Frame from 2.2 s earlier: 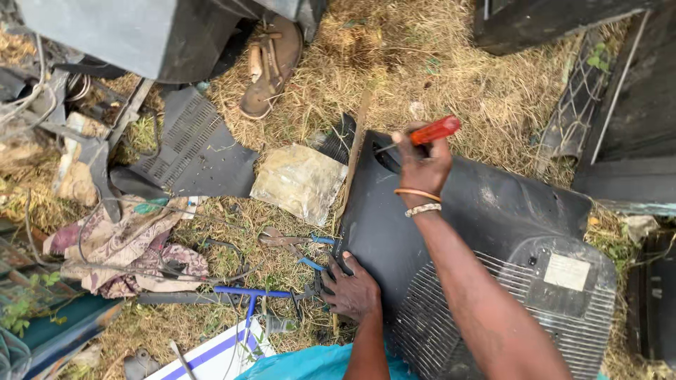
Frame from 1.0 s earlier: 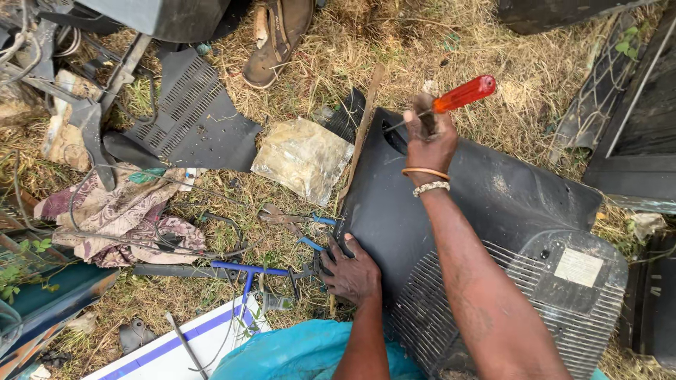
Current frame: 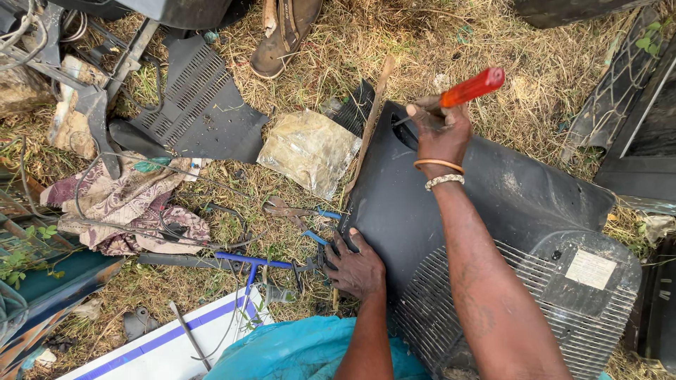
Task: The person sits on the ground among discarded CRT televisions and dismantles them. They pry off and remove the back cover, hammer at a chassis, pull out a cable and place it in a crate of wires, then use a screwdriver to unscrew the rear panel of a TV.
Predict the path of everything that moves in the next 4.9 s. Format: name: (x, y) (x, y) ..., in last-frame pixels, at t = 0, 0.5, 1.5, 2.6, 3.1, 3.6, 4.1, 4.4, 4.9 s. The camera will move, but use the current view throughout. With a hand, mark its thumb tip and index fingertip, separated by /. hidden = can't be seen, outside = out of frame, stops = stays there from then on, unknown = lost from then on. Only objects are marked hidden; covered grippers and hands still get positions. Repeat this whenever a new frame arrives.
red-handled screwdriver: (448, 99) (449, 95) (451, 108) (460, 97) (446, 101) (551, 111) outside outside outside
left hand: (354, 231)/(334, 234) (354, 231)/(335, 234) (356, 230)/(335, 233) (356, 230)/(335, 233) (356, 230)/(336, 233) (356, 229)/(336, 231) (352, 219)/(331, 218) (367, 245)/(334, 233) (449, 274)/(421, 241)
right hand: (416, 111)/(425, 94) (419, 114)/(429, 92) (418, 114)/(432, 99) (424, 112)/(441, 87) (415, 111)/(429, 98) (508, 115)/(506, 108) outside outside outside

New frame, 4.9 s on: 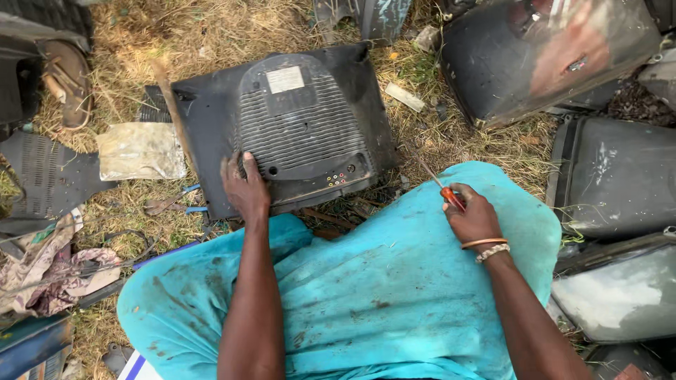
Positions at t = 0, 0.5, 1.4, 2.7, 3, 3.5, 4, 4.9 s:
red-handled screwdriver: (444, 190) (431, 164) (400, 221) (397, 215) (398, 216) (395, 216) (396, 208) (397, 213)
left hand: (248, 154)/(228, 150) (252, 159)/(227, 155) (212, 140)/(200, 141) (222, 139)/(212, 142) (223, 139)/(212, 142) (224, 138)/(213, 143) (228, 142)/(214, 145) (219, 140)/(207, 143)
right hand: (443, 209)/(449, 188) (432, 172)/(432, 166) (405, 231)/(404, 229) (410, 224)/(412, 227) (402, 218)/(401, 220) (402, 223)/(406, 224) (407, 222)/(410, 219) (399, 220)/(409, 216)

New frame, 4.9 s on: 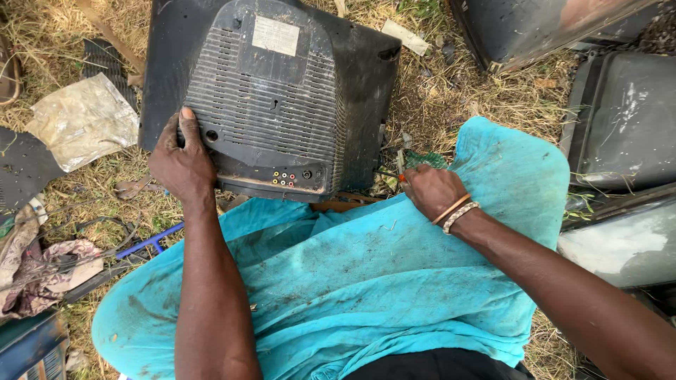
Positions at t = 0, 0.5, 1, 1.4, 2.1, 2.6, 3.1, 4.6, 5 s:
red-handled screwdriver: (402, 178) (408, 178) (402, 177) (400, 180) (406, 175) (425, 193) (415, 194) (403, 183) (406, 189)
black CRT television with vented back and white label: (269, 93) (270, 95) (270, 94) (270, 94) (269, 95) (278, 92) (276, 96) (267, 99) (261, 104)
left hand: (188, 110)/(175, 114) (186, 110)/(176, 114) (187, 110)/(175, 113) (187, 109)/(175, 115) (187, 109)/(179, 114) (166, 111)/(139, 120) (158, 117)/(162, 128) (166, 129)/(162, 135) (186, 134)/(180, 139)
right hand: (405, 186)/(415, 181) (411, 187)/(423, 182) (413, 185)/(408, 182) (406, 185)/(412, 190) (415, 187)/(415, 183) (427, 201)/(426, 189) (418, 203)/(418, 196) (406, 189)/(414, 191) (409, 196)/(414, 196)

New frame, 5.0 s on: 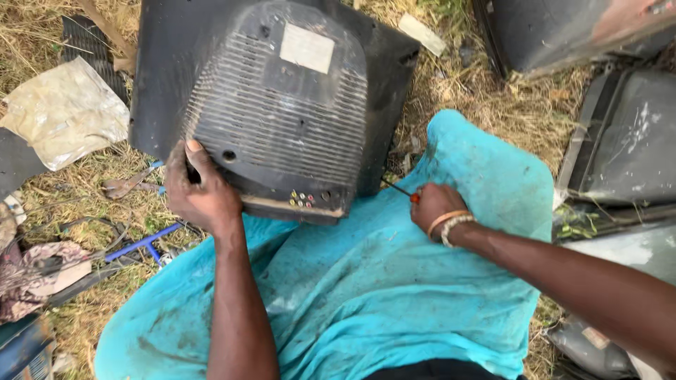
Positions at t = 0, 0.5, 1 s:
left hand: (191, 142)/(182, 144) (194, 129)/(186, 129) (188, 120)/(180, 121)
right hand: (417, 205)/(422, 204) (418, 194)/(434, 197) (416, 192)/(424, 185)

